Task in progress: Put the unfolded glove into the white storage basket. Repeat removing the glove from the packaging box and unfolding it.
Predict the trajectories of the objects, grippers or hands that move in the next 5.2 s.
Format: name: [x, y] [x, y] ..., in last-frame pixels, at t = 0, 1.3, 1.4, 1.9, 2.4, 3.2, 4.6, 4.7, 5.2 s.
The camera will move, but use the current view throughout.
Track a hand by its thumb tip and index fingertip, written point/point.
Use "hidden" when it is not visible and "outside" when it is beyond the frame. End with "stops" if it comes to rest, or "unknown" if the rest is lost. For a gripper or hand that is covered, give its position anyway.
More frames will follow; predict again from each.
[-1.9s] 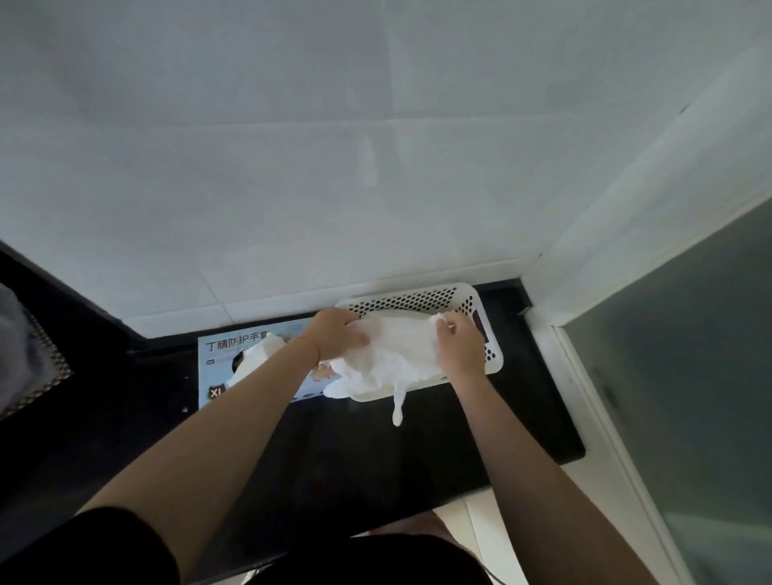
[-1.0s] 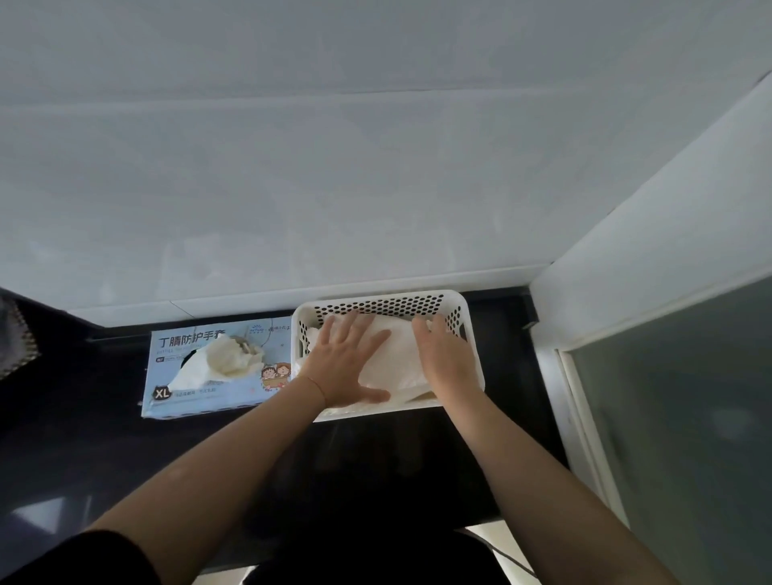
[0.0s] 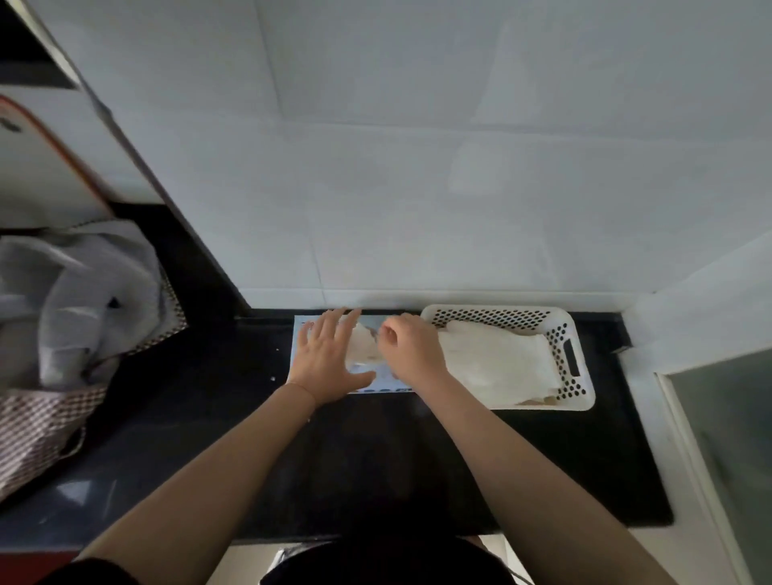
white disposable glove: [363, 346] [354, 298] [348, 308] [323, 322] [353, 324] [478, 360] [503, 362] [485, 375] [485, 375]
left hand: [373, 370]/[355, 307] [329, 273]/[329, 286] [330, 270]/[326, 288] [331, 263]/[331, 278] [354, 272]/[347, 284] [447, 324]/[438, 327] [465, 352]/[458, 335] [428, 345]/[429, 331] [354, 350]/[335, 360]
right hand: [385, 331]/[389, 341] [380, 262]/[378, 278] [380, 268]/[377, 285] [364, 317]/[364, 307] [418, 309]/[414, 319] [528, 314]/[520, 324] [508, 334]/[506, 330] [477, 334]/[473, 334] [388, 351]/[396, 357]

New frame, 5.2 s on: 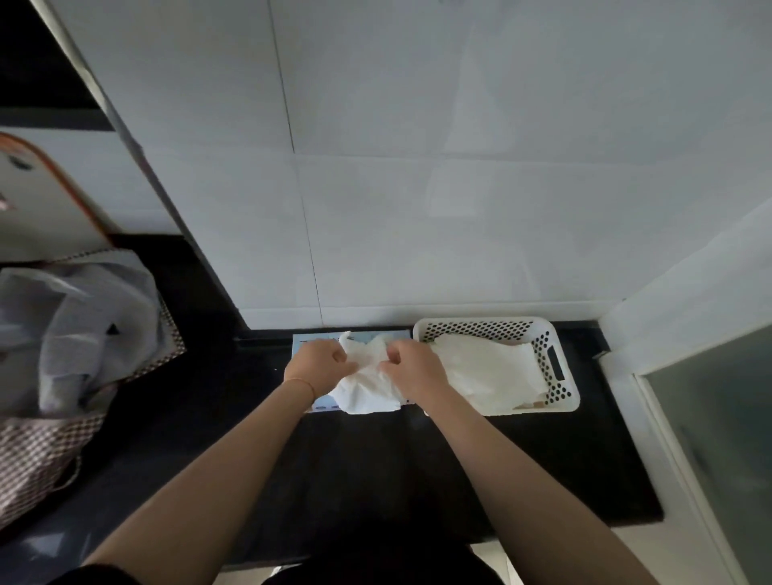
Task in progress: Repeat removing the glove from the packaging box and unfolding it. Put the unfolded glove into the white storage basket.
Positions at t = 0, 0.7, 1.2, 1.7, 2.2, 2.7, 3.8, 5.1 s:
white disposable glove: [365, 378] [362, 310] [364, 293] [398, 320] [380, 286] [383, 337] [455, 377] [492, 373]
left hand: [354, 363]/[337, 372] [346, 280]/[334, 295] [345, 254]/[344, 265] [379, 271]/[372, 271] [352, 257]/[358, 271] [403, 285]/[370, 302] [437, 358]/[429, 357] [491, 399]/[476, 339]
right hand: [386, 362]/[395, 367] [395, 282]/[401, 291] [375, 314]/[391, 291] [412, 277]/[415, 267] [420, 262]/[411, 257] [388, 283]/[392, 284] [495, 340]/[498, 343] [526, 365]/[523, 351]

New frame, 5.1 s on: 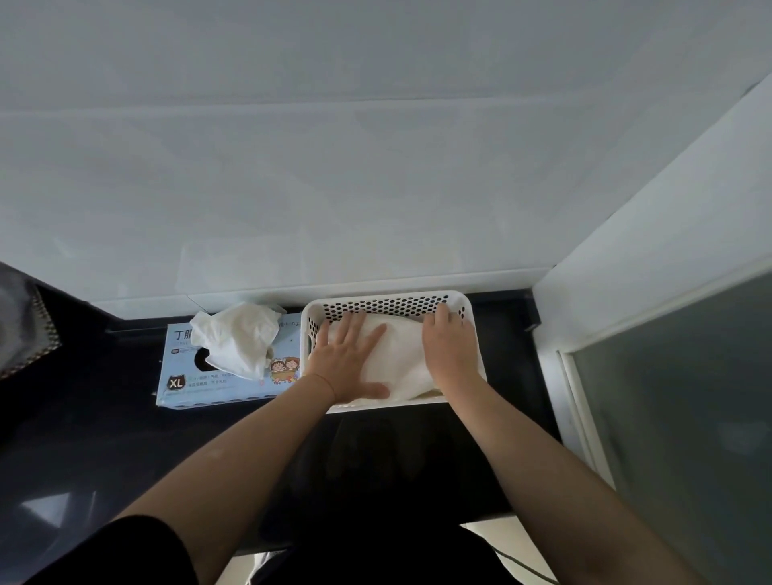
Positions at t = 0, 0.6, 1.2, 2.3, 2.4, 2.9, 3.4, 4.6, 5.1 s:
white disposable glove: [394, 358] [356, 367] [356, 367] [356, 367] [356, 367] [356, 367] hidden hidden hidden
white disposable glove: [239, 338] [251, 340] [186, 348] [75, 356] [91, 335] [185, 346] [339, 367] [394, 360] [302, 394]
left hand: [390, 387]/[381, 320] [229, 334]/[224, 320] [177, 311]/[179, 298] [149, 289]/[151, 295] [170, 301]/[163, 311] [204, 300]/[233, 308] [337, 319]/[334, 335] [398, 385]/[391, 323] [248, 347]/[230, 343]
right hand: [437, 346]/[436, 330] [268, 345]/[274, 349] [221, 328]/[225, 346] [165, 256]/[172, 258] [182, 246]/[180, 246] [308, 260]/[302, 270] [421, 335]/[418, 331] [430, 342]/[430, 324] [289, 339]/[295, 346]

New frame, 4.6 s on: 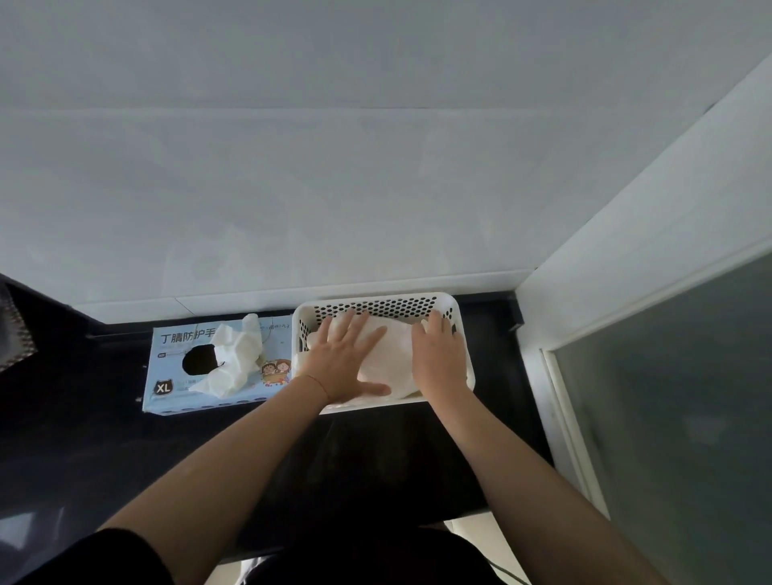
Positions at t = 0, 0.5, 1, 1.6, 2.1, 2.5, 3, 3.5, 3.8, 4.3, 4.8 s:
white disposable glove: [388, 358] [301, 391] [301, 391] [301, 391] [301, 391] [301, 391] [301, 391] hidden hidden hidden hidden
white disposable glove: [234, 358] [245, 349] [167, 303] [196, 318] [166, 350] [180, 347] [245, 367] [340, 368] [382, 364] [395, 358] [391, 361]
left hand: [389, 384]/[381, 324] [237, 349]/[219, 344] [155, 289]/[152, 303] [166, 320]/[168, 319] [194, 315]/[207, 301] [220, 319]/[216, 313] [261, 326]/[260, 338] [335, 317]/[337, 321] [365, 322]/[370, 306] [382, 391]/[380, 325] [389, 392]/[382, 324]
right hand: [420, 342]/[419, 324] [281, 339]/[286, 347] [239, 323]/[233, 326] [223, 316]/[231, 301] [179, 301]/[185, 264] [230, 284]/[240, 293] [336, 303]/[323, 299] [415, 340]/[405, 333] [433, 343]/[419, 325] [436, 341]/[425, 317] [430, 350]/[429, 317]

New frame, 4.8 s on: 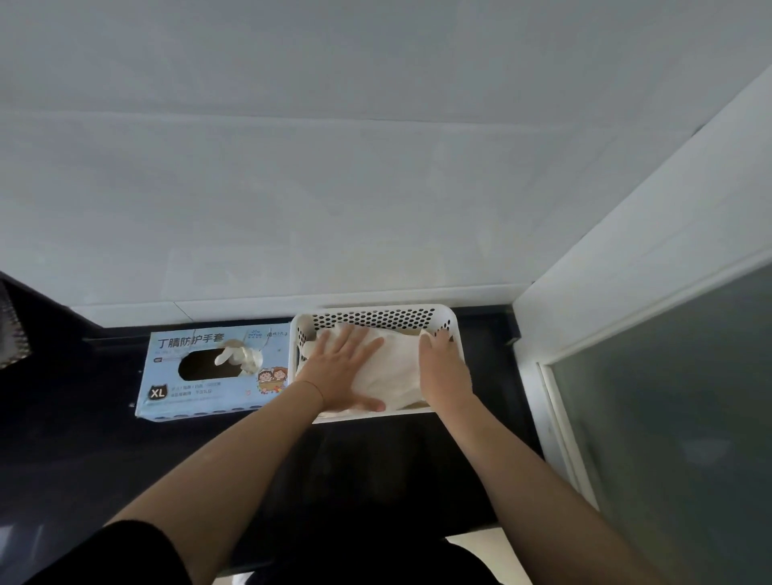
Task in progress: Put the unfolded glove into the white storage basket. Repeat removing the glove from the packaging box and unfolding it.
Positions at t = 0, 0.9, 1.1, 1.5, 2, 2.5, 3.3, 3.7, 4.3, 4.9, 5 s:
white disposable glove: [388, 370] [283, 390] stops
white disposable glove: [240, 357] [240, 357] [242, 367] [178, 389] [199, 377] [197, 336] [166, 309] [126, 338] [132, 373] [191, 348] [191, 357]
light blue glove box: [216, 370] [223, 383] [222, 386] [219, 386] [217, 388] [220, 371] stops
left hand: [385, 403]/[379, 335] [209, 418]/[196, 338] [201, 433]/[195, 340] [200, 435]/[192, 340] [198, 435]/[188, 340] [190, 404]/[177, 335] [131, 307]/[145, 304] [106, 273]/[116, 297] [151, 336]/[144, 335] [160, 309]/[179, 339] [155, 321]/[176, 350]
right hand: [427, 361]/[426, 329] [206, 397]/[236, 399] [222, 409]/[238, 399] [174, 379]/[178, 377] [166, 403]/[217, 358] [225, 323]/[212, 337] [173, 247]/[179, 274] [161, 259]/[154, 282] [155, 292]/[155, 294] [232, 267]/[250, 281] [236, 263]/[254, 277]

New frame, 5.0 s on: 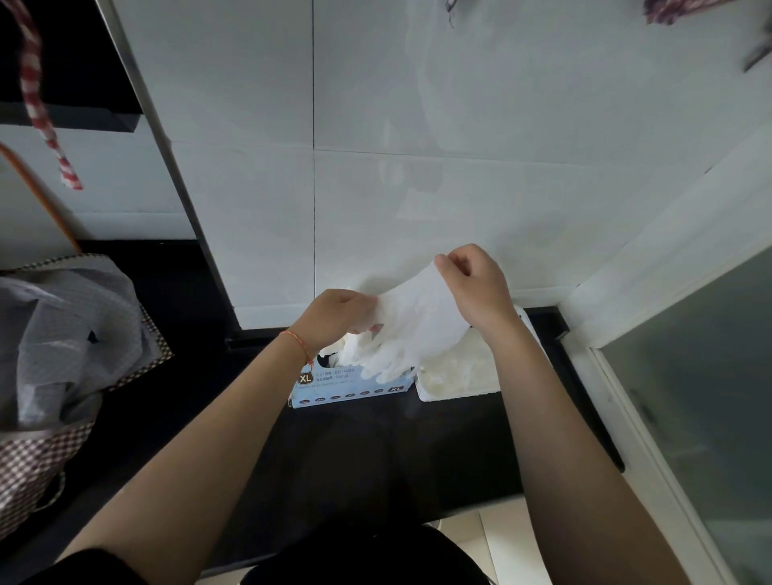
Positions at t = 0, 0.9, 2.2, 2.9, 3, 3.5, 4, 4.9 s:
white disposable glove: [408, 322] [441, 341] [507, 342] [507, 345] [512, 342] [494, 343] stops
white disposable glove: hidden [360, 329] [360, 329] [360, 329] [360, 329] [360, 329] [367, 341] [368, 310]
left hand: [376, 299]/[375, 325] [406, 313]/[402, 321] [484, 377]/[462, 333] [484, 385]/[464, 335] [492, 371]/[469, 331] [362, 320]/[354, 294] [357, 296]/[357, 301] [364, 278]/[361, 285]
right hand: [441, 254]/[446, 265] [460, 311]/[464, 316] [508, 352]/[494, 330] [507, 340]/[514, 316] [507, 336]/[507, 312] [426, 326]/[422, 324] [387, 314]/[381, 311] [386, 269]/[398, 272]

